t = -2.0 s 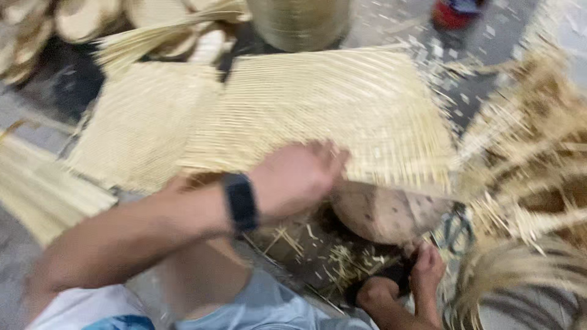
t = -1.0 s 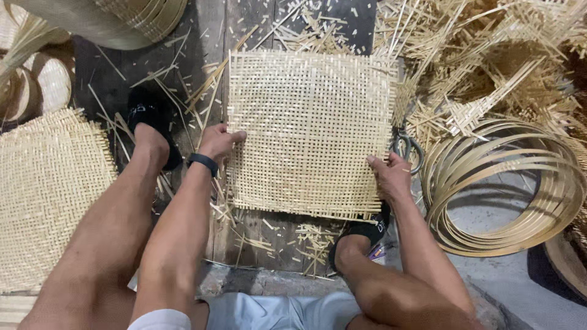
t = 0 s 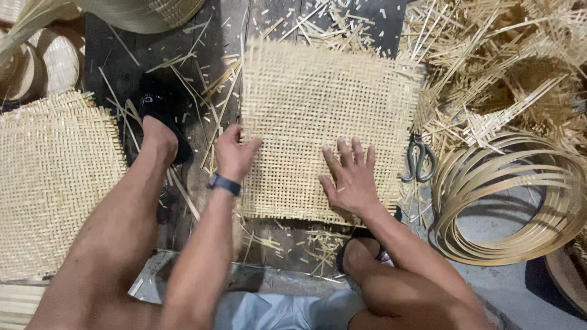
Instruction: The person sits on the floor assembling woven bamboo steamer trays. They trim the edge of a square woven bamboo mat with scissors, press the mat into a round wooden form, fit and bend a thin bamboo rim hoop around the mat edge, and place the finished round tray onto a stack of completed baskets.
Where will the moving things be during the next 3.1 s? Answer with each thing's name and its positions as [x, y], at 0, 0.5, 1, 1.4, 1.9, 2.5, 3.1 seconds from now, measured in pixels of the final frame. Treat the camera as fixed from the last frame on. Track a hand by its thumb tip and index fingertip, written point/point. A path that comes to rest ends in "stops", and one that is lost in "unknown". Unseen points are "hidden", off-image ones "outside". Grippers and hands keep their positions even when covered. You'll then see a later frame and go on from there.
square woven bamboo mat: [326, 133] [316, 144] [326, 147] stops
thin bamboo rim hoop: hidden hidden [520, 226] outside [435, 98] [349, 128] [326, 133]
left hand: [259, 139]/[250, 131] [254, 143]/[238, 127] [237, 130]/[196, 109] [343, 156]/[344, 125] [244, 73]/[269, 64] [216, 64]/[221, 86] [255, 131]/[249, 132]
right hand: [323, 177]/[327, 146] [374, 175]/[395, 154] [460, 219]/[465, 216] [529, 255]/[534, 235] outside [494, 119]/[477, 93] [392, 135]/[398, 113]

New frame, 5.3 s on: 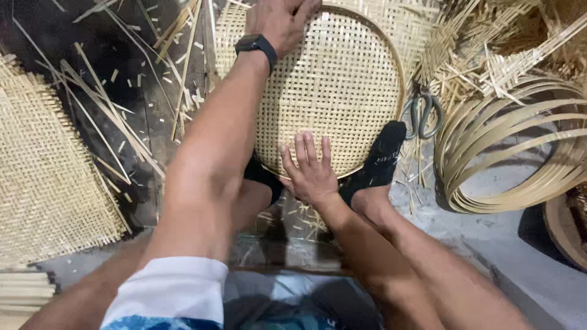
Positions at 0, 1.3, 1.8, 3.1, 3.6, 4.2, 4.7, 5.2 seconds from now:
square woven bamboo mat: [323, 92] [318, 105] [309, 103] [314, 99] [316, 102] [315, 111] [312, 119] [308, 122]
round wooden form with two battens: hidden hidden hidden hidden [310, 100] [314, 107] [311, 116] [307, 122]
thin bamboo rim hoop: [321, 92] [317, 108] [308, 104] [313, 99] [311, 106] [313, 110] [311, 118] [307, 123]
left hand: outside/[312, 2] [327, 6]/[313, 17] outside [223, 55]/[242, 63] [185, 46]/[231, 60] [290, 116]/[244, 91] [283, 113]/[252, 72] [280, 68]/[254, 68]
right hand: [282, 180]/[284, 147] [391, 42]/[379, 53] outside/[330, 12] [408, 70]/[391, 80] [440, 75]/[408, 85] [332, 104]/[329, 58] [332, 122]/[333, 88] [330, 60]/[334, 48]

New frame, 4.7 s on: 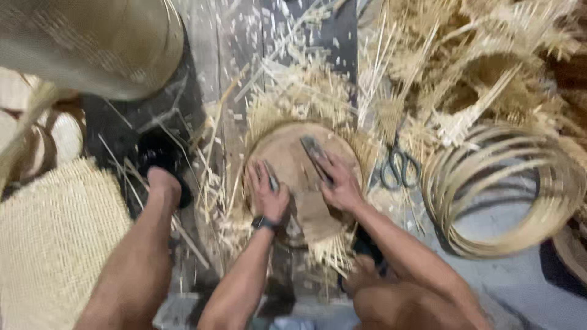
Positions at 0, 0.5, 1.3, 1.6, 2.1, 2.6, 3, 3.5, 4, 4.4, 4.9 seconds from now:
metal scissors: [396, 162] [395, 162] [392, 162] [396, 160] [372, 173] [367, 160] [361, 152] [363, 158] [367, 157] [349, 147] [355, 153]
left hand: [283, 182]/[256, 155] [278, 150]/[259, 152] [333, 169]/[289, 150] [333, 196]/[318, 155] [332, 194]/[328, 158] [331, 196]/[329, 158] [327, 204]/[334, 165] [320, 211]/[337, 177] [310, 225]/[330, 190] [308, 139]/[266, 170] [323, 154]/[272, 162]
right hand: [322, 184]/[317, 158] [314, 139]/[316, 131] [392, 154]/[401, 157] [386, 184]/[397, 174] [374, 193]/[392, 183] [377, 171]/[387, 167] [369, 169]/[387, 158] [372, 171]/[386, 162] [376, 167]/[390, 166] [369, 159]/[372, 144] [372, 160]/[376, 151]

